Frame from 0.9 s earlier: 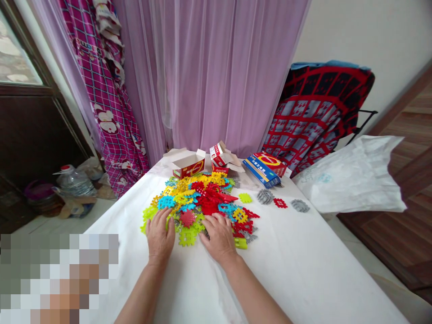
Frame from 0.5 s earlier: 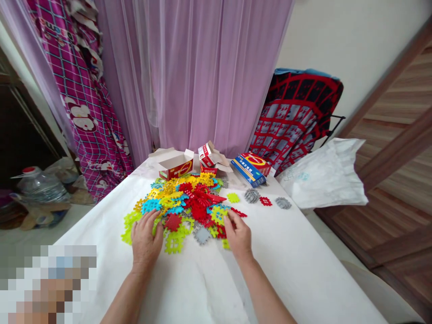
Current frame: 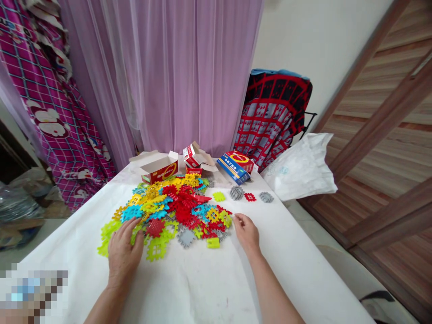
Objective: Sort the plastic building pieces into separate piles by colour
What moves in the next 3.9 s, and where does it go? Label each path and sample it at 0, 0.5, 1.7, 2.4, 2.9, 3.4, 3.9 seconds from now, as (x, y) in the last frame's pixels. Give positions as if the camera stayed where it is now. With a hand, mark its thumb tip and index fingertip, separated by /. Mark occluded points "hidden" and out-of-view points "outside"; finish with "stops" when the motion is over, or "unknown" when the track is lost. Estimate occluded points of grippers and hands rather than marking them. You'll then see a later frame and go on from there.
lime green square piece: (226, 220) (227, 219) (254, 216) (266, 211) (274, 211) stops
right hand: (234, 218)/(233, 216) (227, 226)/(227, 216) (255, 224)/(261, 214) (266, 219)/(272, 212) (276, 217)/(280, 210) (278, 217)/(283, 211) (276, 218)/(274, 213)

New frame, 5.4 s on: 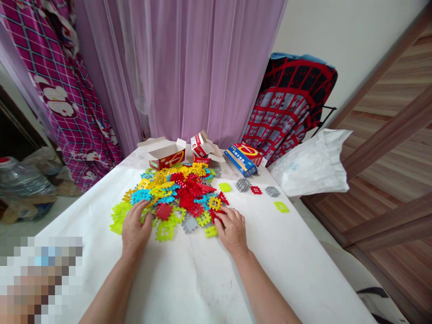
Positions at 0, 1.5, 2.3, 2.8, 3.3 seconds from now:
lime green gear piece: (204, 219) (203, 221) (198, 225) (197, 235) (240, 211)
left hand: (149, 212)/(150, 203) (194, 240)/(192, 223) (180, 226)/(183, 220) (158, 215)/(162, 210) (160, 215)/(163, 210)
right hand: (217, 219)/(214, 215) (206, 227)/(203, 214) (207, 228)/(204, 223) (197, 246)/(201, 230) (240, 219)/(244, 211)

